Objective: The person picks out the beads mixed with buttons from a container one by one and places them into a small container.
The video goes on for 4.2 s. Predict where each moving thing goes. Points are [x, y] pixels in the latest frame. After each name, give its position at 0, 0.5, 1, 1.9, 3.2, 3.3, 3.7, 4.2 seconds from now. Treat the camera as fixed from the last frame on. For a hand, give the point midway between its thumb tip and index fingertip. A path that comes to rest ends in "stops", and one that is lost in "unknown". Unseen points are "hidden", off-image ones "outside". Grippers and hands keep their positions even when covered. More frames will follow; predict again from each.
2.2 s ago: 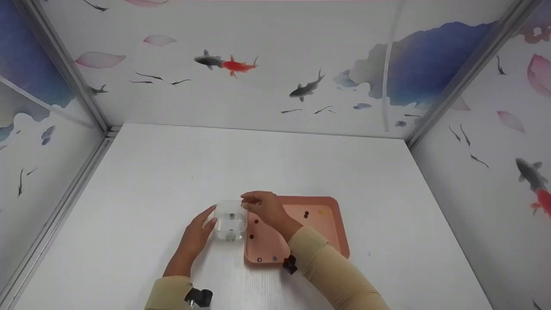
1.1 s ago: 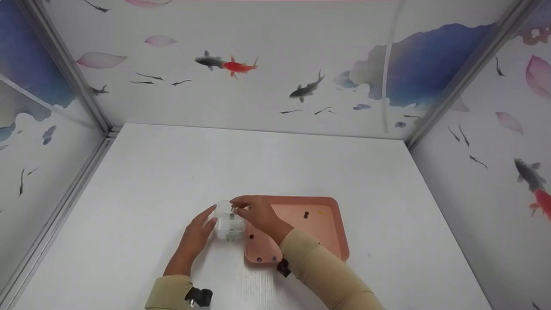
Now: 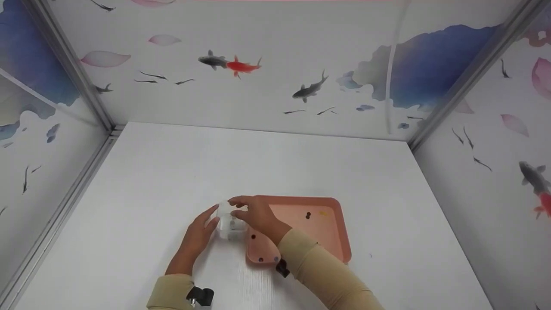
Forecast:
right hand: [235, 208] [234, 204] [238, 204] [249, 201] [259, 196] [260, 195] [262, 194] [264, 195]

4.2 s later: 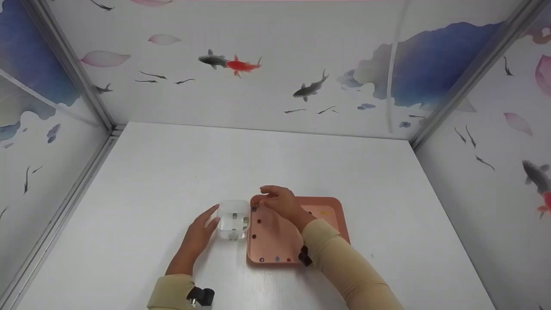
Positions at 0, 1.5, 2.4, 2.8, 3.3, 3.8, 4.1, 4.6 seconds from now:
right hand: [265, 195] [262, 203] [261, 207] [260, 208] stops

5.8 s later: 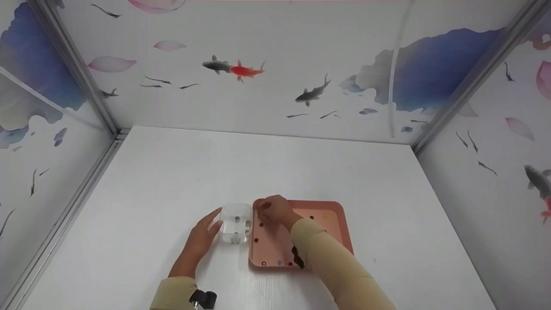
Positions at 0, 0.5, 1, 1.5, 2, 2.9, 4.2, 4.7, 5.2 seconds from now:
blue glass bead: [259, 210] [260, 209] [261, 209] [259, 207] [256, 205] [250, 206] [236, 211] [225, 229] [225, 229]
right hand: [265, 212] [267, 208] [266, 206] [263, 205] [261, 203] [254, 204] [240, 209] stops

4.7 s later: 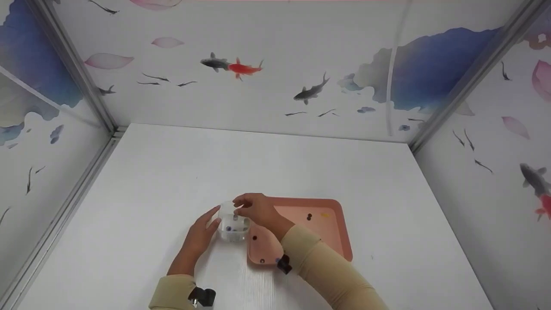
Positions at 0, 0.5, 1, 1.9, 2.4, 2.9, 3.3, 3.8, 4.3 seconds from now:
right hand: [238, 207] [238, 204] [241, 201] [254, 197] [259, 195] [266, 193] [268, 193] [270, 196] [268, 199]

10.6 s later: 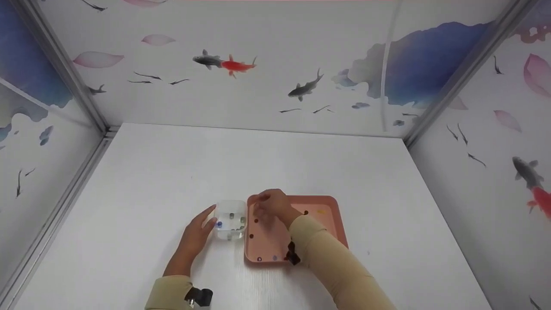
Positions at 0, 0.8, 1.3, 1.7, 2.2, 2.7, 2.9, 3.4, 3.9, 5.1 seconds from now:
amber glass bead: [257, 202] [260, 199] [257, 200] [255, 200] [253, 200] [250, 201] [249, 201] [245, 202] [240, 202] [231, 207]
right hand: [262, 202] [262, 198] [261, 197] [260, 198] [258, 198] [255, 199] [254, 199] [249, 200] [245, 201] [236, 204]

